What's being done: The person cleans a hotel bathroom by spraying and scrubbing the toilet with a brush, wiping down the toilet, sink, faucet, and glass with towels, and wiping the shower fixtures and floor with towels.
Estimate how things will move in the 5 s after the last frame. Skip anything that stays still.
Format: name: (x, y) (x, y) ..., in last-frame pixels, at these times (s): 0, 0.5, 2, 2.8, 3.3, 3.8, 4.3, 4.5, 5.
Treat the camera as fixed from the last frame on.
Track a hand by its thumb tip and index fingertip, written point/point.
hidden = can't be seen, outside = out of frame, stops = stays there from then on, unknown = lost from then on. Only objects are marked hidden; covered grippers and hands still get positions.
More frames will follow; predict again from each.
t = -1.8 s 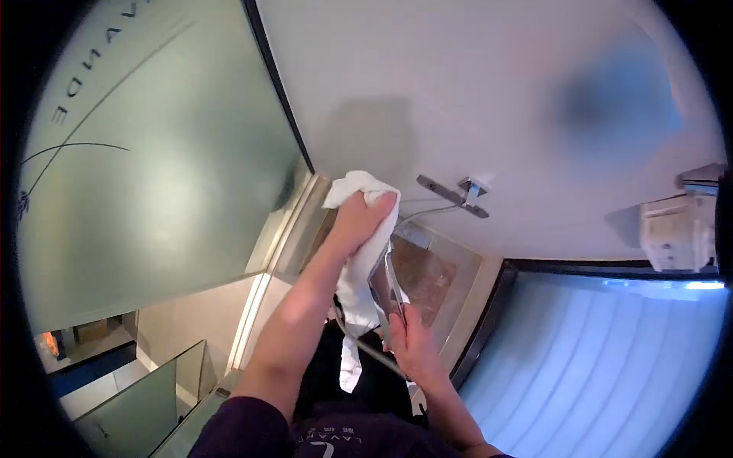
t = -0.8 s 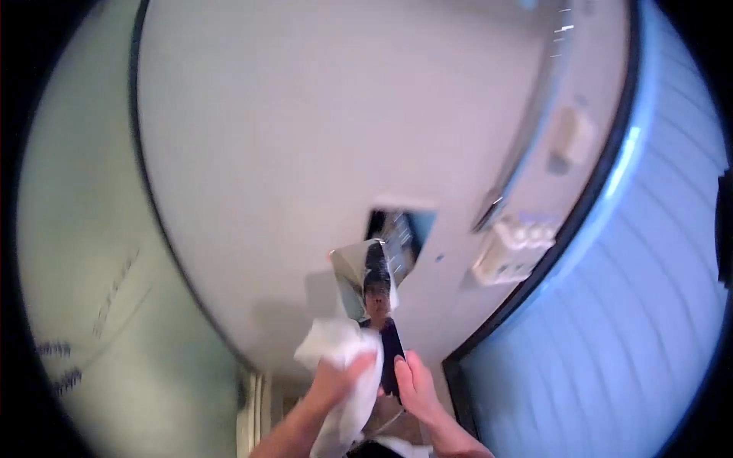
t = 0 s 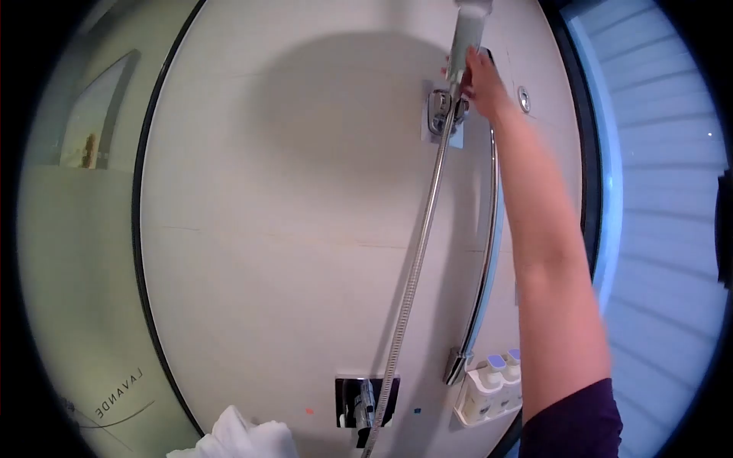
small white towel: (238, 439) (261, 430) (401, 430) (536, 85) (477, 301) (493, 390) (404, 450) outside outside
ribbed metal shower hose: (410, 286) (437, 286) (447, 277) (447, 277) (447, 277) (429, 399) (312, 410) (294, 411) (284, 423)
left hand: (290, 414)/(297, 408) (288, 406)/(299, 401) (263, 346)/(309, 366) (331, 328)/(338, 298) (359, 354)/(354, 323) outside outside outside outside
right hand: (471, 46)/(451, 56) (467, 58)/(457, 68) (530, 368)/(510, 368) (526, 47)/(538, 38) (466, 297)/(477, 274) (452, 409)/(461, 389) (384, 452)/(388, 443) (376, 452)/(383, 436) outside

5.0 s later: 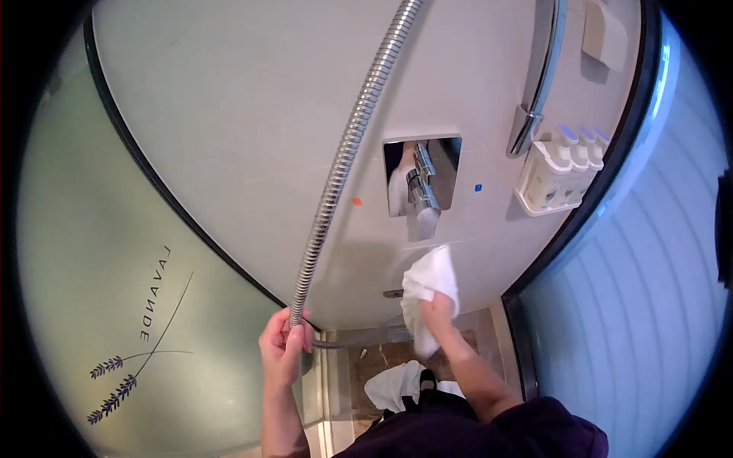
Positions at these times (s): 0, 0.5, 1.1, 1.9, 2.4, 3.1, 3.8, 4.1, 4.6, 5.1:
small white towel: (429, 289) (392, 185) (427, 304) (421, 377) (416, 375) (432, 379) (518, 457) (509, 431) (514, 360) (475, 400)
ribbed metal shower hose: (324, 212) (328, 198) (420, 239) stops
small white toiletry tube: (363, 353) (363, 353) (363, 353) (363, 353) (367, 363) outside outside outside hidden hidden
left hand: (297, 324)/(303, 313) (302, 321)/(307, 310) (388, 317)/(381, 299) (356, 356)/(356, 357) (368, 365)/(366, 365) outside outside outside (314, 398)/(322, 402) (310, 325)/(309, 330)
right hand: (423, 282)/(422, 268) (375, 200)/(386, 173) (422, 293)/(418, 283) (426, 368)/(430, 366) (422, 368)/(427, 367) (438, 368)/(445, 363) (520, 451)/(529, 446) (512, 429)/(515, 424) (524, 349)/(529, 344) (493, 404)/(501, 404)

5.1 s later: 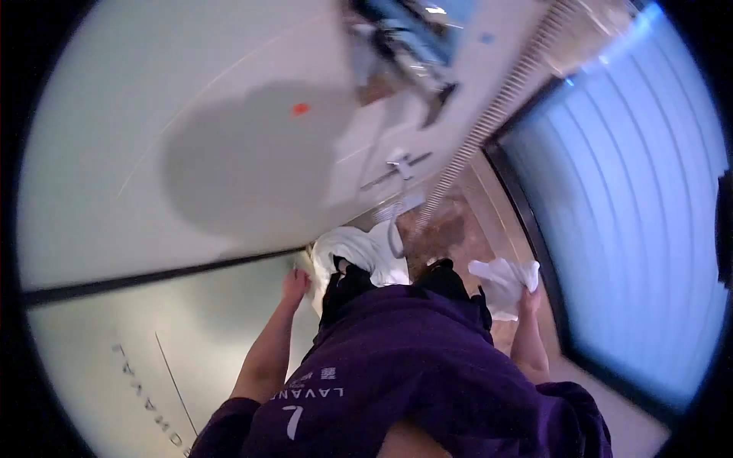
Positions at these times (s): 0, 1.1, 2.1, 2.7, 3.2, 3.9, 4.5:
small white towel: (504, 284) (556, 394) (562, 433) (516, 307) (490, 295) (498, 287) (470, 269)
large white towel: (361, 252) (361, 252) (361, 252) (361, 252) (510, 299) (544, 305) (533, 283)
small white toiletry tube: hidden (449, 217) (527, 247) hidden hidden hidden hidden
left hand: (303, 271)/(304, 276) (450, 212)/(456, 211) (532, 245)/(533, 250) (520, 310)/(514, 307) (493, 295)/(485, 291) (502, 285)/(493, 283) (471, 272)/(466, 267)
right hand: (524, 286)/(530, 283) (563, 413)/(581, 418) (566, 450)/outside (527, 330)/(527, 327) (511, 298)/(513, 298) (552, 303)/(552, 308) (539, 280)/(545, 283)

